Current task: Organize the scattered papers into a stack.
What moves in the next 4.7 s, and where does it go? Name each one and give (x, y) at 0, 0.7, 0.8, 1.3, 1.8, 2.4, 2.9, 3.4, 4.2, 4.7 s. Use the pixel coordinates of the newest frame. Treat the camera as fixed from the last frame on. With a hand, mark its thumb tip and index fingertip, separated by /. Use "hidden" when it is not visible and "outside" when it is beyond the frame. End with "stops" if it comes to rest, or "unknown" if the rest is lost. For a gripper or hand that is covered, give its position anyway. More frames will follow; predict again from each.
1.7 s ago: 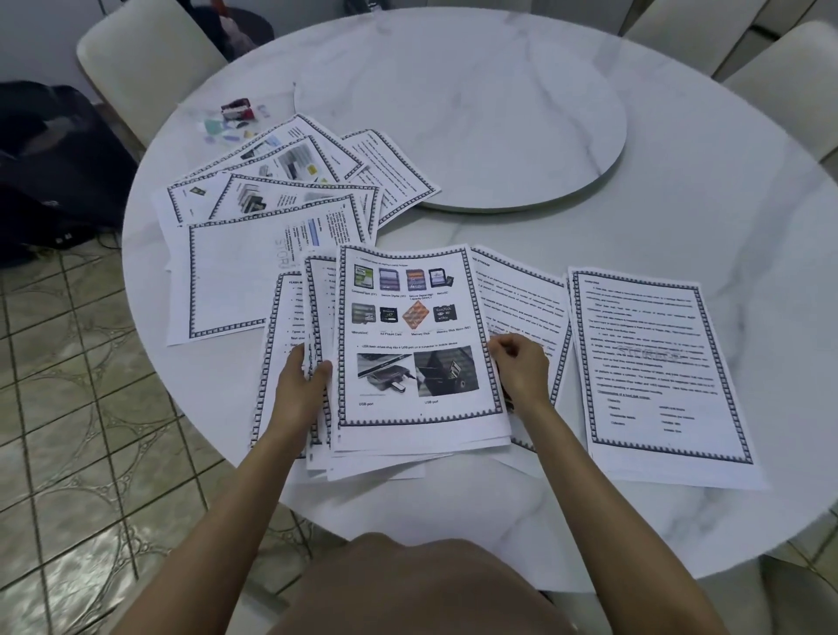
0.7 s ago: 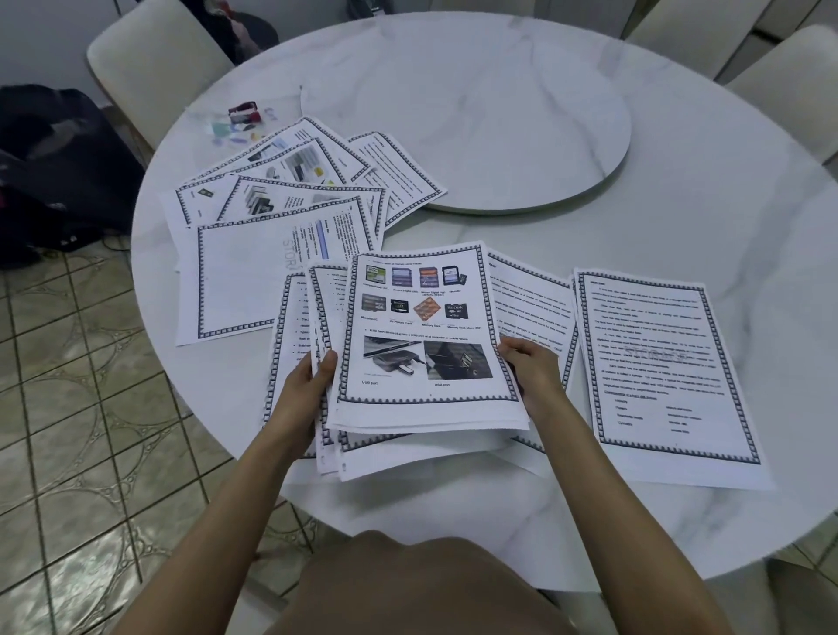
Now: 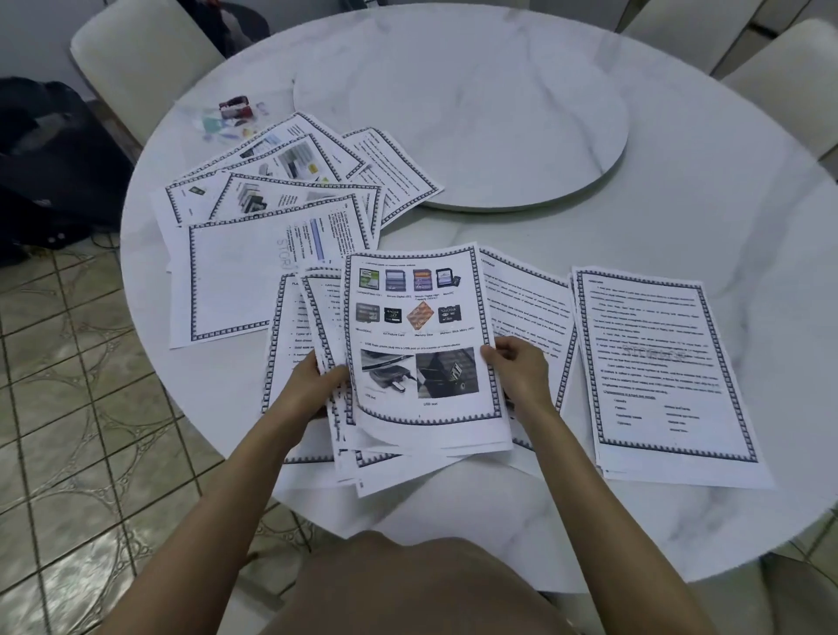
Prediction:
sheet with memory card pictures: (422, 343) (434, 282) (462, 267) (503, 327) (501, 334) stops
text sheet with numbered steps: hidden (339, 241) (338, 268) (262, 247) (323, 239) (371, 305) (379, 308) (458, 310) (466, 315) (492, 309)
sheet full of bulleted text: hidden hidden hidden hidden hidden hidden hidden (309, 319) (222, 250) (214, 228)
left hand: (347, 363)/(349, 355) (320, 322)/(321, 301) (295, 316)/(293, 296) (195, 309)/(191, 290) (249, 286)/(250, 267) (294, 334)/(298, 319) (294, 333)/(305, 327) (243, 320)/(260, 316) (137, 264)/(166, 260) (130, 256)/(158, 249)
right hand: (484, 347)/(483, 342) (507, 328)/(508, 332) (525, 324)/(524, 327) (582, 366)/(580, 358) (580, 382)/(577, 377) (449, 334)/(451, 331) (449, 324)/(450, 329) (528, 323)/(527, 325) (523, 334)/(523, 335) (545, 337)/(544, 338)

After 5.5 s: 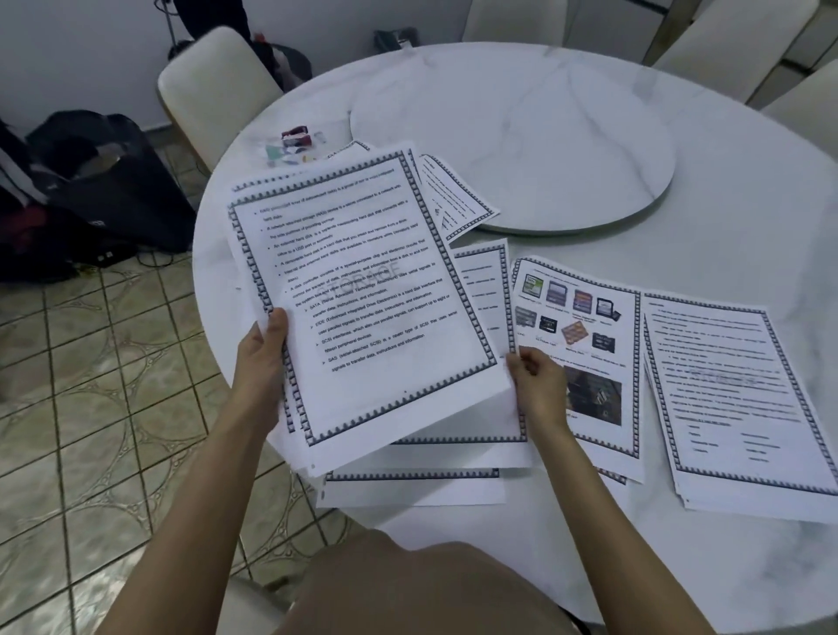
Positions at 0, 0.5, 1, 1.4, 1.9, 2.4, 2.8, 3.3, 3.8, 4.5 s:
text sheet with numbered steps: (482, 327) (471, 296) hidden hidden hidden hidden hidden hidden hidden hidden
sheet full of bulleted text: (360, 295) (383, 345) (384, 370) (403, 366) (550, 340) (648, 344) (795, 354) outside outside (771, 382)
half-filled flash memory text sheet: (412, 484) hidden hidden hidden (407, 389) (409, 361) (508, 276) (740, 209) (662, 358) (641, 363)
left hand: (280, 308)/(296, 302) (307, 342)/(320, 342) (303, 354)/(316, 351) (301, 346)/(307, 340) (342, 363)/(325, 351) (335, 315)/(331, 319) (395, 234)/(394, 231) (549, 149)/(550, 161) (569, 309)/(562, 310) (579, 329)/(565, 316)
right hand: (510, 350)/(505, 354) (479, 370)/(467, 360) (449, 353)/(438, 360) (458, 359)/(453, 348) (602, 356)/(594, 348) (693, 374)/(692, 367) outside/(830, 391) outside outside outside/(808, 399)

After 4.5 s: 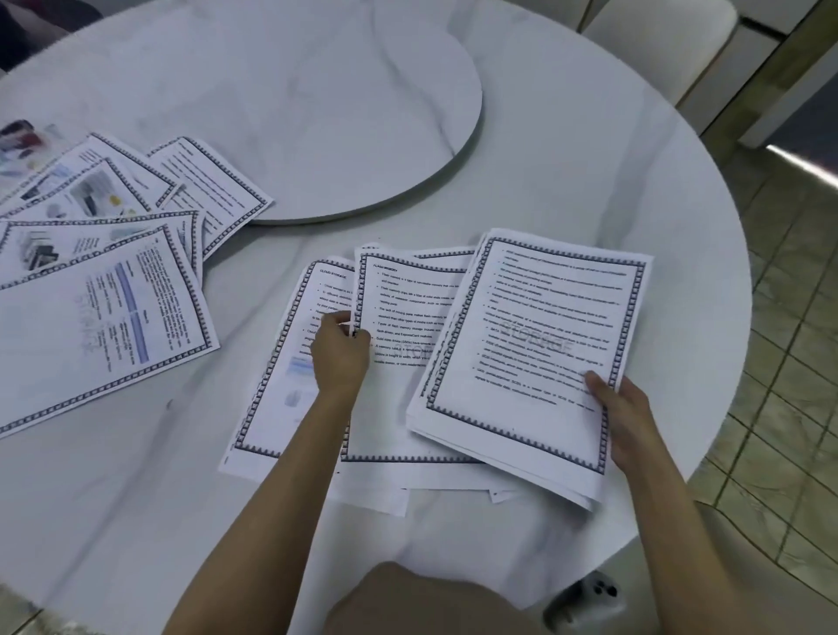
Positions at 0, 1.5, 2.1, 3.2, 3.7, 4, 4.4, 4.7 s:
sheet full of bulleted text: (537, 354) (412, 375) (187, 423) (262, 296) (288, 366) (286, 397) (219, 470) (219, 470)
sheet with hard disk diagram: hidden hidden hidden outside outside (32, 328) (108, 322) (132, 346)
half-filled flash memory text sheet: (403, 364) (259, 438) (259, 438) (259, 438) (259, 438) hidden hidden hidden
left hand: (357, 331)/(348, 316) (213, 349)/(203, 337) (157, 383)/(177, 363) outside outside outside outside outside
right hand: (595, 373)/(581, 358) (497, 402)/(506, 364) (344, 394)/(348, 374) (430, 278)/(432, 319) (402, 347)/(394, 356) (385, 374)/(385, 384) (311, 334)/(308, 325) (258, 347)/(270, 335)

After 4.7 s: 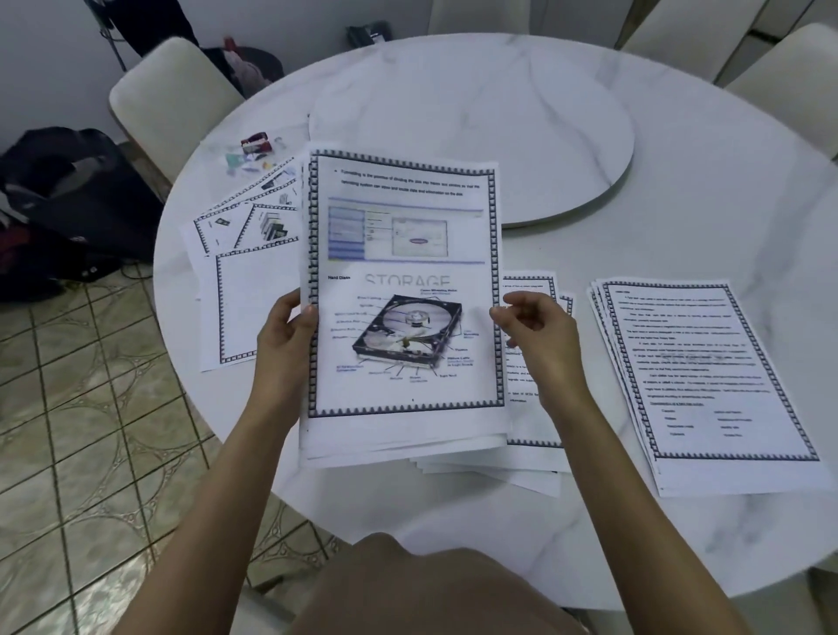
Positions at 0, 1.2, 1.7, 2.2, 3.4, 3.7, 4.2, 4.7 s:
text sheet with numbered steps: hidden hidden hidden hidden (370, 311) (405, 352) (400, 368) (392, 350)
sheet with hard disk diagram: (406, 291) (609, 286) (560, 294) (476, 232) (509, 215) (633, 205) hidden hidden
mostly blank STORAGE sheet with short list: hidden (370, 305) (411, 317) (438, 355) (469, 344) (555, 317) (662, 255) (664, 270)
left hand: (310, 303)/(316, 289) (291, 319)/(303, 306) (322, 325)/(342, 324) (360, 348)/(366, 351) (359, 339)/(365, 347) (344, 342)/(348, 347) (333, 356)/(336, 365) (343, 314)/(354, 315)
right hand: (492, 308)/(504, 299) (684, 326)/(691, 317) (586, 323)/(583, 313) (529, 332)/(511, 334) (545, 335)/(542, 335) (633, 325)/(636, 328) (743, 295)/(746, 298) (749, 303)/(755, 313)

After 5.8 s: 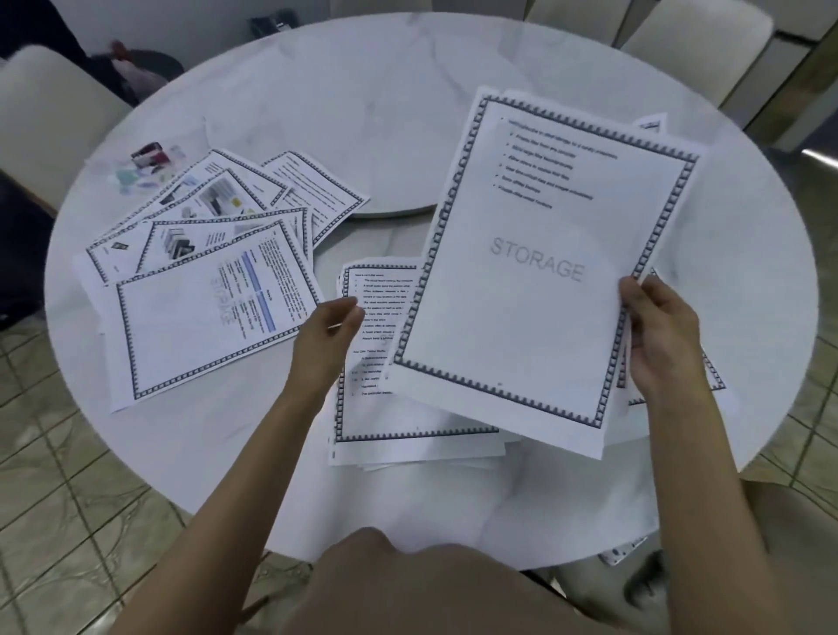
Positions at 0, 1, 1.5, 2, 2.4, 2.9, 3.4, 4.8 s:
sheet with hard disk diagram: (651, 124) (474, 308) (470, 337) (487, 322) (516, 325) (534, 335) (561, 303) (765, 268)
mostly blank STORAGE sheet with short list: (537, 264) (299, 298) (253, 308) (251, 310) (255, 311) (264, 314) (306, 308) (415, 347)
left hand: (359, 305)/(354, 295) (220, 329)/(225, 325) (175, 344)/(177, 335) (177, 346)/(178, 340) (181, 345)/(183, 336) (195, 347)/(198, 342) (239, 334)/(246, 332) (360, 349)/(347, 347)
right hand: (617, 281)/(622, 284) (531, 302)/(530, 302) (533, 330)/(535, 331) (546, 315)/(543, 316) (581, 311)/(581, 309) (599, 340)/(604, 334) (629, 318)/(630, 309) (828, 321)/outside

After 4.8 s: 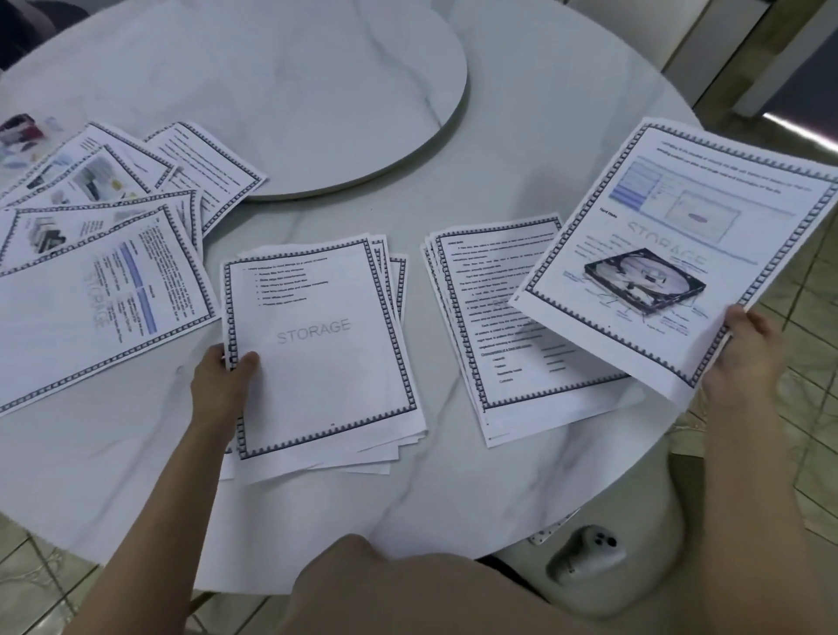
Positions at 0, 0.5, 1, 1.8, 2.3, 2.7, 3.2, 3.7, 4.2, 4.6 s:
sheet with hard disk diagram: (670, 251) (618, 278) (547, 315) (532, 318) (534, 316) (537, 320) (521, 330) (531, 319) (413, 309) (381, 330)
mostly blank STORAGE sheet with short list: (317, 343) (315, 347) (315, 345) (312, 344) (176, 335) (131, 347) (155, 361) (138, 364) (103, 371) (103, 371)
pile of bordered text sheets: (517, 327) (517, 327) (517, 327) (453, 308) (418, 316) (380, 310) (315, 310) (280, 282) outside outside
left hand: (249, 350)/(239, 347) (251, 355)/(247, 356) (253, 355)/(251, 355) (242, 353)/(241, 347) (115, 376)/(114, 367) (61, 395)/(66, 389) (79, 390)/(78, 385) (36, 394)/outside (150, 330)/(170, 311) (217, 382)/(230, 358)
right hand: (727, 307)/(741, 307) (674, 309)/(678, 303) (617, 314)/(611, 309) (561, 329)/(614, 318) (561, 331)/(604, 322) (584, 331)/(592, 325) (572, 348)/(576, 338) (587, 346)/(592, 329) (460, 320)/(469, 313) (432, 321)/(428, 314)

